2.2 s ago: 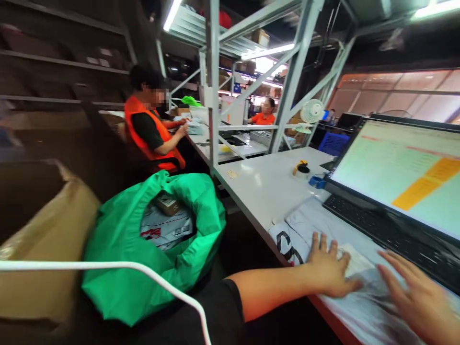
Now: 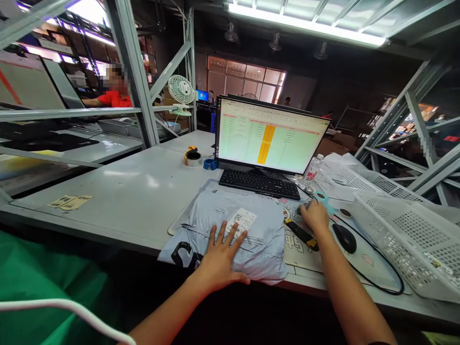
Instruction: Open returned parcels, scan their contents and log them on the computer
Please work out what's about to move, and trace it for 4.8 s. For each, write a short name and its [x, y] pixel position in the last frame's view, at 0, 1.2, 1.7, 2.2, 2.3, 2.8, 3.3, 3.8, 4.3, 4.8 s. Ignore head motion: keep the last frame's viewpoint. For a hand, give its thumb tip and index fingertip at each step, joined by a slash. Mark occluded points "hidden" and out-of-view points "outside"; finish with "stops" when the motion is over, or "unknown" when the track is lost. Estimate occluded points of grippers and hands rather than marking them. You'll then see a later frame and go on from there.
grey mailer bag with red print: [236, 230] [236, 230] [225, 222] [238, 209] [228, 220] [224, 238] [217, 239] [214, 252] [213, 246] [212, 248]
black and yellow utility knife: [300, 233] [290, 216] [312, 211] [230, 263] [263, 233] [243, 267] [289, 220] [298, 232] stops
left hand: [250, 284]/[245, 232] [230, 279]/[247, 238] [200, 228]/[214, 213] [225, 176]/[226, 175] [224, 185]/[225, 185] [227, 198]/[226, 198] [219, 197]/[214, 192] [227, 224]/[227, 213] [231, 230]/[226, 214] [226, 223]/[226, 211]

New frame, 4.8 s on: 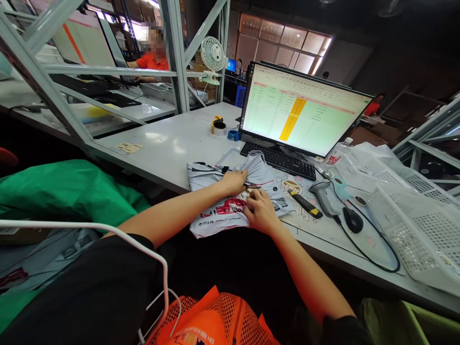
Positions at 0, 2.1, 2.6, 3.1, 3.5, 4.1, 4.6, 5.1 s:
grey mailer bag with red print: [231, 196] [329, 248] outside hidden hidden hidden hidden hidden
grey handheld barcode scanner: [323, 197] [323, 197] [323, 197] [323, 197] [323, 194] [325, 182] [304, 168] [302, 169]
cream and white zip bag: hidden [257, 142] [238, 167] [214, 121] [235, 189] [261, 209] [260, 218] [261, 220]
left hand: [243, 184]/[244, 174] [248, 169]/[247, 162] [225, 159]/[228, 151] [231, 152]/[234, 142] [263, 222]/[261, 199] [277, 199]/[273, 191] [275, 222]/[283, 213] [274, 221]/[283, 212]
right hand: [244, 206]/[246, 208] [380, 246]/[359, 262] unknown

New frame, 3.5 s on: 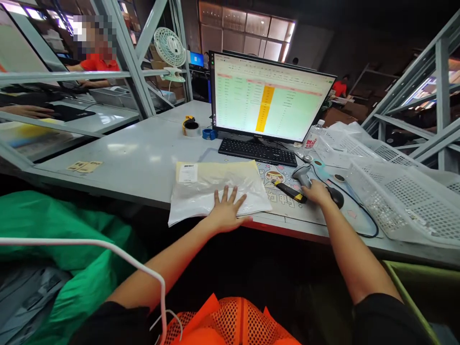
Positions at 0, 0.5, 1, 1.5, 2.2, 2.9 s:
grey handheld barcode scanner: [305, 178] [305, 167] [282, 157] [280, 158] [301, 169] [303, 176]
cream and white zip bag: [218, 190] [246, 205] [246, 215] [247, 216] [228, 200] [226, 201]
left hand: [251, 217]/[246, 194] [260, 192]/[256, 184] [261, 215]/[269, 205] [261, 215]/[268, 204] [247, 190]/[246, 180] [247, 190]/[246, 178]
right hand: [303, 186]/[310, 183] [299, 173]/[305, 178] [281, 169]/[293, 168] [281, 171]/[287, 172] [291, 168]/[298, 164] [268, 163]/[273, 157]

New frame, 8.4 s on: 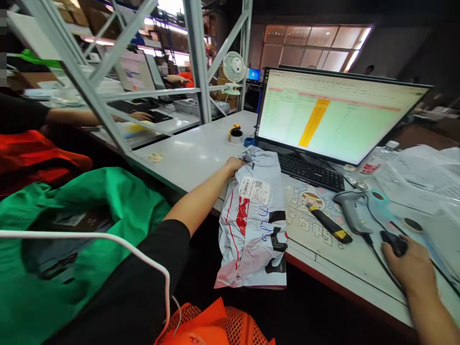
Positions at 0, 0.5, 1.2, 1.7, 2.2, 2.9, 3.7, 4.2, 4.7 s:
grey handheld barcode scanner: [352, 211] [352, 211] [350, 200] [299, 191] [307, 185] [352, 196] [352, 210] stops
black and yellow utility knife: [330, 223] [330, 223] [330, 223] [330, 223] [330, 223] [330, 223] [330, 223] [317, 208] [325, 211]
grey mailer bag with blue handwriting: [253, 220] [256, 225] [267, 226] [268, 226] [268, 226] [268, 226] [268, 226] [268, 226] [266, 158]
left hand: [253, 161]/[249, 159] [274, 204]/[273, 183] [266, 201]/[266, 181] [261, 215]/[262, 183] [261, 212]/[261, 183] [261, 204]/[261, 183] [259, 203]/[261, 184] [232, 220]/[258, 212] [242, 148]/[238, 156]
right hand: [385, 241]/[399, 232] [401, 237]/[418, 232] [338, 207]/[354, 205] [300, 205]/[302, 202] [307, 196]/[313, 196] [347, 186]/[354, 189] [315, 178]/[317, 171] [315, 216]/[317, 207] [331, 213]/[329, 206]

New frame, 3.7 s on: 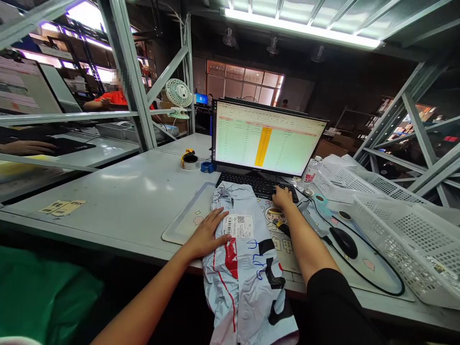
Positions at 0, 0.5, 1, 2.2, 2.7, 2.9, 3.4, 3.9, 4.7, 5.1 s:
black and yellow utility knife: [283, 228] [285, 229] [291, 228] [287, 228] [301, 238] stops
grey mailer bag with blue handwriting: [244, 261] [244, 261] [230, 192] [207, 224] [198, 222] [194, 227] [193, 231] [194, 228] [198, 235] [209, 239]
left hand: [230, 236]/[228, 213] [200, 271]/[230, 249] [202, 185]/[198, 193] [188, 221]/[175, 206] [228, 227]/[228, 227] [228, 234]/[225, 238] [227, 239]/[224, 239] [231, 227]/[232, 225] [239, 226]/[233, 236] [248, 235]/[238, 240]
right hand: [275, 194]/[275, 187] [284, 232]/[283, 222] [295, 226]/[292, 218] [288, 231]/[285, 222] [241, 217]/[235, 212] [239, 221]/[233, 215] [239, 222]/[234, 215] [237, 220]/[234, 214] [238, 224]/[233, 214] [234, 230]/[222, 222]

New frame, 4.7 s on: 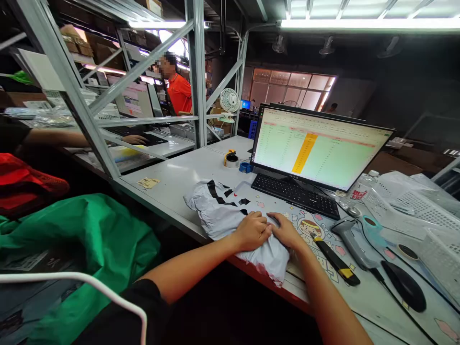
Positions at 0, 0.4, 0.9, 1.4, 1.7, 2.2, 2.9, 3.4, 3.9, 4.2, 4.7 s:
grey mailer bag with blue handwriting: [234, 225] [243, 232] [256, 229] [250, 233] [246, 233] [248, 236] [261, 253] [260, 250] [264, 258] stops
tan flat packet: [267, 249] [267, 249] [267, 249] [267, 249] [267, 249] [267, 249] [267, 249] [267, 249] [279, 244] [275, 245] [276, 235]
left hand: [272, 227]/[264, 235] [281, 237]/[269, 240] [289, 259]/[267, 263] [292, 278]/[274, 259] [283, 278]/[271, 273] [255, 295]/[247, 297] [268, 296]/[259, 281] [261, 316]/[255, 304] [263, 269]/[279, 254] [267, 262]/[278, 247] [259, 248]/[276, 236]
right hand: [270, 225]/[266, 214] [266, 230]/[255, 219] [276, 214]/[269, 210] [268, 220]/[265, 210] [270, 210]/[268, 210] [270, 211]/[272, 206] [289, 229]/[292, 231] [292, 220]/[291, 221] [288, 230]/[292, 229] [294, 229]/[291, 229] [296, 225]/[294, 224]

